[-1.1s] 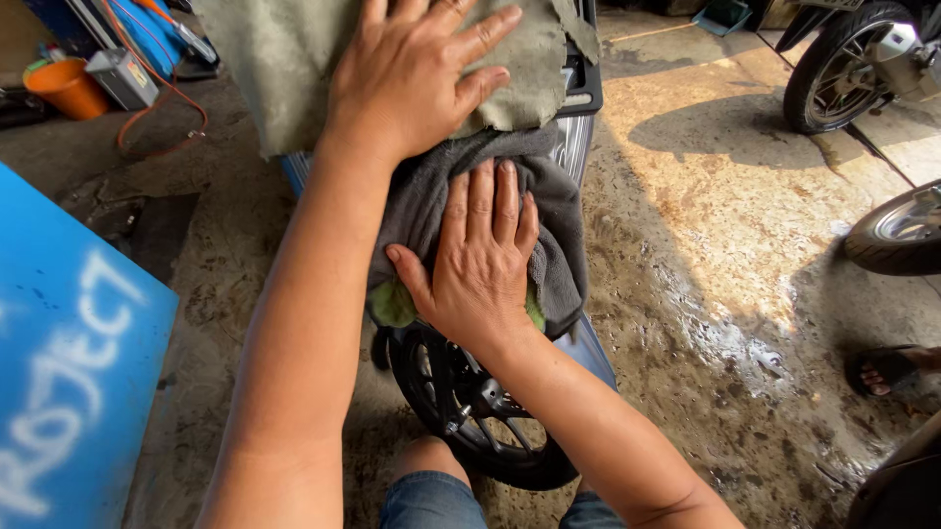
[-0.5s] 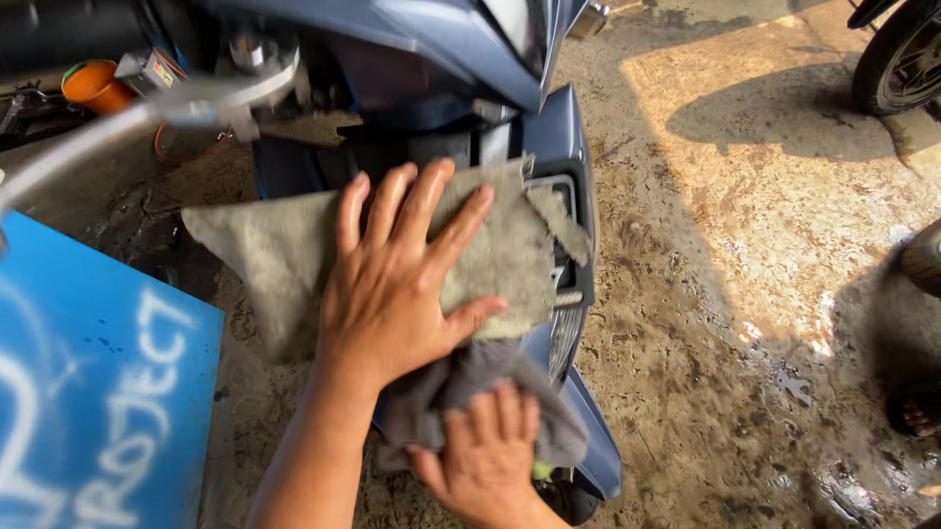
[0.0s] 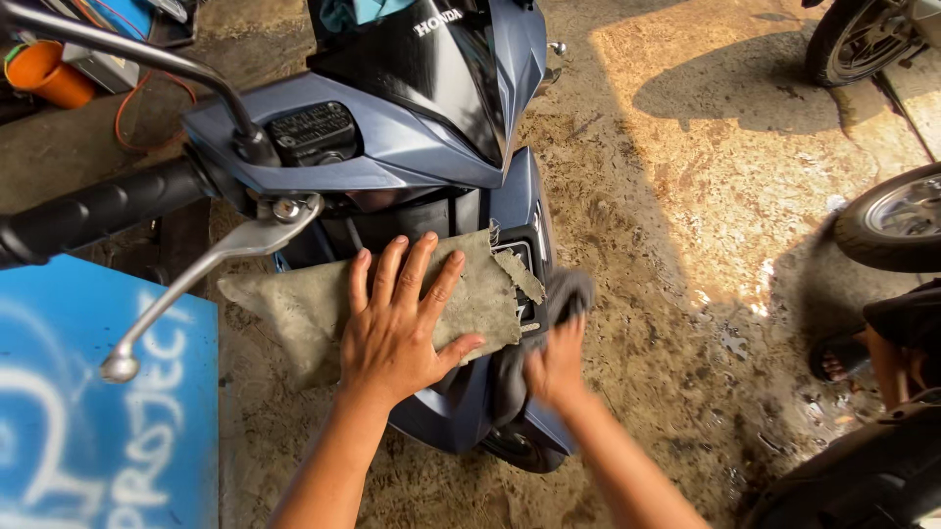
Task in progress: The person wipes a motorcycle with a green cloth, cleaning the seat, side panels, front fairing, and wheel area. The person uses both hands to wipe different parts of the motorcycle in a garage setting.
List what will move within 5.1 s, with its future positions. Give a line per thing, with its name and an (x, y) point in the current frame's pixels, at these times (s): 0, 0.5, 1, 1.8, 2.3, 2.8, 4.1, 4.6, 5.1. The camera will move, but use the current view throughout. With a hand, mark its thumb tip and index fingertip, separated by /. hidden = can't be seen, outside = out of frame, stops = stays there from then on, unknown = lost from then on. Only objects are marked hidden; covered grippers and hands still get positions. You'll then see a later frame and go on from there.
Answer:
dark grey cloth with green underside: (541, 332) (525, 224) (630, 269) (529, 257) (489, 254) (511, 249) hidden (358, 182) (289, 266)
left hand: (485, 338)/(458, 249) (488, 339)/(464, 255) (492, 332)/(471, 249) (496, 371)/(467, 297) (485, 361)/(478, 298) (470, 342)/(466, 289) (349, 233)/(361, 210) (359, 290)/(369, 261) (356, 312)/(358, 298)
right hand: (520, 346)/(526, 302) (532, 253)/(503, 220) (679, 230)/(659, 229) (446, 269)/(473, 275) (370, 299)/(373, 284) (562, 271)/(566, 245) (369, 327)/(399, 269) (374, 343)/(404, 286) (371, 337)/(398, 276)

